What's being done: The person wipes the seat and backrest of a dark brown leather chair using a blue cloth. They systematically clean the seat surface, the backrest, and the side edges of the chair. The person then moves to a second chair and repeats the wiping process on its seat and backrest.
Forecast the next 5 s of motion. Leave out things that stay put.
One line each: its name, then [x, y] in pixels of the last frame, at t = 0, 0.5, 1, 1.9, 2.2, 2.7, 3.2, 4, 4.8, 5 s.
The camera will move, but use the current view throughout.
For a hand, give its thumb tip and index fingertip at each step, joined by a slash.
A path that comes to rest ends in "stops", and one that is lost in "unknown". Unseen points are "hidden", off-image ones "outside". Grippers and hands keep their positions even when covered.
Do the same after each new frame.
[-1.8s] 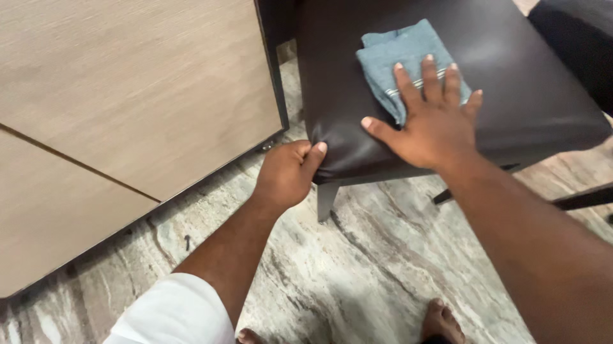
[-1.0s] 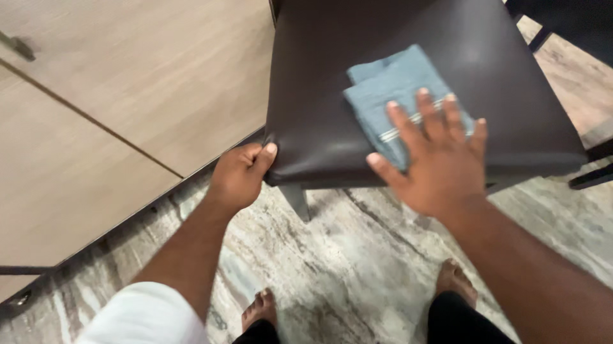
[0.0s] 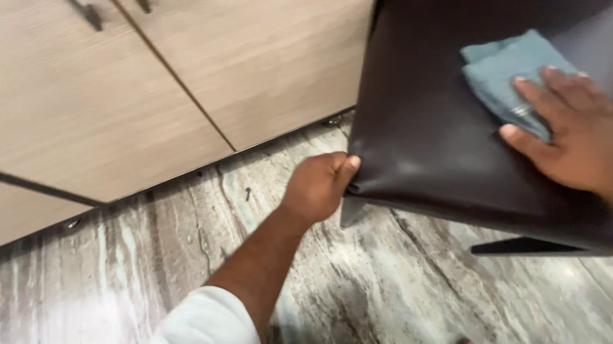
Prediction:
blue fringed cloth: [517, 81] [516, 85] [478, 150] [318, 219] [162, 342] outside [291, 332] outside outside outside
dark brown leather chair: [498, 105] [481, 111] [471, 180] [363, 218] [238, 270] [186, 295] [161, 339] outside outside outside
left hand: [358, 158]/[347, 181] [355, 175]/[346, 193] [334, 293]/[328, 312] [221, 309]/[234, 310] outside outside outside outside outside outside
right hand: [501, 135]/[526, 87] [500, 141]/[521, 88] [468, 216]/[469, 148] [325, 295]/[305, 210] outside/[149, 331] outside outside/[293, 324] outside outside outside

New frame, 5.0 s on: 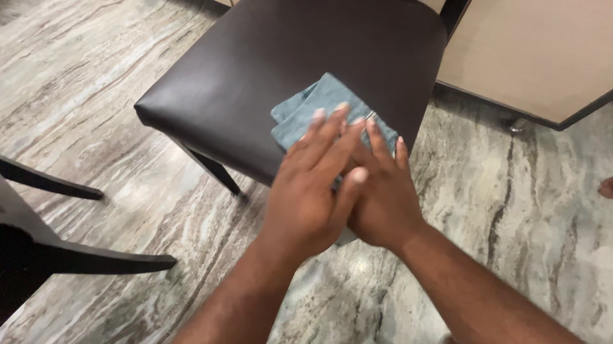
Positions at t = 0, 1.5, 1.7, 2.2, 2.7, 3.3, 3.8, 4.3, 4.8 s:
blue fringed cloth: [328, 119] [301, 126] [271, 100] [313, 87] [309, 82] [349, 75] [365, 80] [369, 55] [392, 63]
left hand: [357, 175]/[351, 124] [330, 163]/[333, 121] [302, 129]/[302, 86] [346, 123]/[340, 80] [288, 64]/[278, 23] [299, 82]/[290, 49] [291, 88]/[275, 55] stops
right hand: [326, 189]/[325, 136] [344, 179]/[387, 125] [344, 183]/[388, 127] [345, 185]/[388, 131] [300, 114]/[306, 70] [311, 93]/[327, 49] [314, 116]/[355, 69] [322, 81]/[338, 46] [347, 82]/[373, 49]

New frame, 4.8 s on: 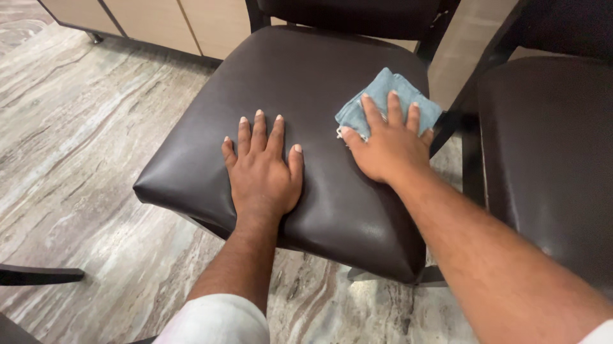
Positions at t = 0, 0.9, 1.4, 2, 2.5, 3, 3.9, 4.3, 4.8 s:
blue fringed cloth: [386, 110] [336, 125] [337, 128] [286, 123] [270, 126] [217, 124] [291, 145] [207, 129] [321, 137]
left hand: [296, 147]/[277, 116] [306, 147]/[290, 110] [310, 131]/[306, 120] [294, 111]/[275, 82] [315, 129]/[289, 94] [258, 132]/[239, 95] [325, 163]/[320, 122] [243, 126]/[222, 99] [342, 115]/[329, 91]
right hand: [347, 132]/[366, 98] [320, 169]/[329, 115] [321, 174]/[368, 119] [323, 174]/[375, 125] [345, 163]/[371, 127] [348, 166]/[368, 133] [347, 164]/[369, 128] [349, 164]/[371, 129] [328, 177]/[343, 142]

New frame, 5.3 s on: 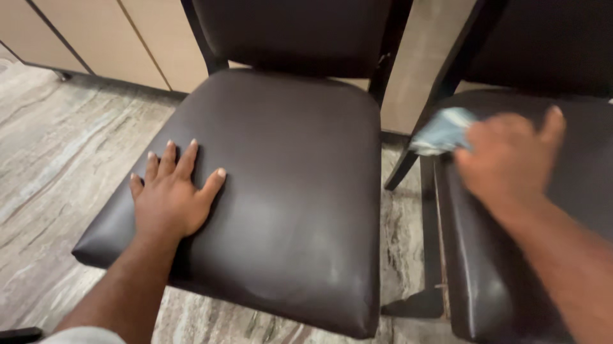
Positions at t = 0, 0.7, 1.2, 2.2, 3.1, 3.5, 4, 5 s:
blue fringed cloth: [448, 132] [508, 142] [515, 158] [540, 142] [303, 172] [333, 125] [318, 117] [325, 126]
dark brown leather chair: [263, 182] [263, 182] [277, 185] [184, 143] [182, 151] stops
left hand: [219, 174]/[188, 142] [226, 166]/[199, 138] [410, 249]/[401, 224] [259, 216]/[279, 154] [277, 173]/[272, 129] [282, 175]/[272, 129] stops
right hand: [462, 148]/[474, 136] [436, 193]/[476, 135] [472, 212]/[470, 149] [484, 186]/[502, 142] [286, 180]/[299, 168] [327, 131]/[310, 142] [309, 135]/[324, 113] [318, 137]/[328, 118]

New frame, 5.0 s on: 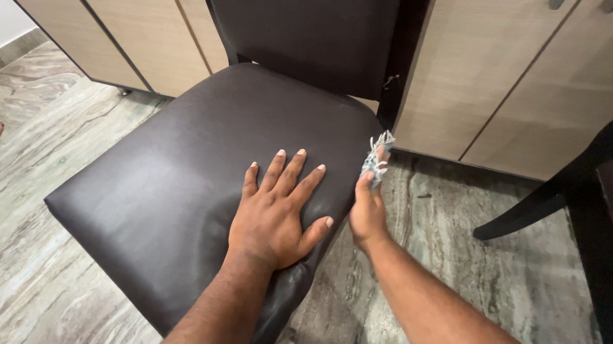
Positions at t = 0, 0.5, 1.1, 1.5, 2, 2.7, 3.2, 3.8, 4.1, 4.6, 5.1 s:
blue fringed cloth: [377, 158] [346, 119] [341, 132] [341, 144] [344, 113] [346, 151] [347, 135] [333, 178] [327, 180] [332, 172] [272, 187]
left hand: [328, 221]/[320, 163] [326, 218]/[318, 162] [328, 217]/[296, 147] [326, 216]/[296, 147] [325, 214]/[294, 146] [324, 217]/[300, 148] [327, 217]/[302, 149] [324, 226]/[308, 168] [322, 221]/[290, 162] [307, 205]/[312, 184] [226, 184]/[226, 149]
right hand: [369, 172]/[380, 148] [318, 138]/[318, 103] [320, 161]/[311, 128] [316, 186]/[308, 146] [308, 129]/[309, 101] [316, 186]/[319, 143] [313, 161]/[317, 124] [316, 204]/[324, 149] [310, 164]/[308, 135] [312, 157]/[310, 128] [292, 194]/[325, 132]

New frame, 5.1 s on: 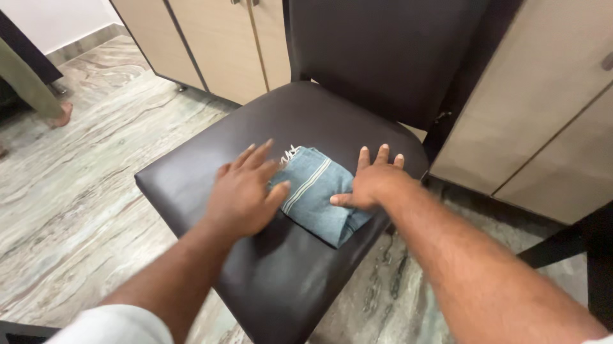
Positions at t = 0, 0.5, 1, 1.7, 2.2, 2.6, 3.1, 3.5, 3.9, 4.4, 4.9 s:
blue fringed cloth: [318, 194] [271, 160] [201, 189] [247, 158] [313, 153] [451, 144] outside outside outside outside outside
left hand: [279, 186]/[282, 155] [309, 168]/[290, 139] [237, 190]/[213, 167] [291, 174]/[264, 143] [342, 167]/[336, 147] [437, 194]/[412, 142] [369, 225]/[375, 171] [376, 201]/[377, 153] [380, 205]/[373, 157] [376, 214]/[372, 162] [385, 209]/[381, 156]
right hand: [330, 202]/[365, 150] [321, 186]/[358, 151] [320, 246]/[351, 157] [335, 250]/[361, 158] [336, 201]/[375, 155] [473, 137]/[473, 132] outside outside outside outside outside

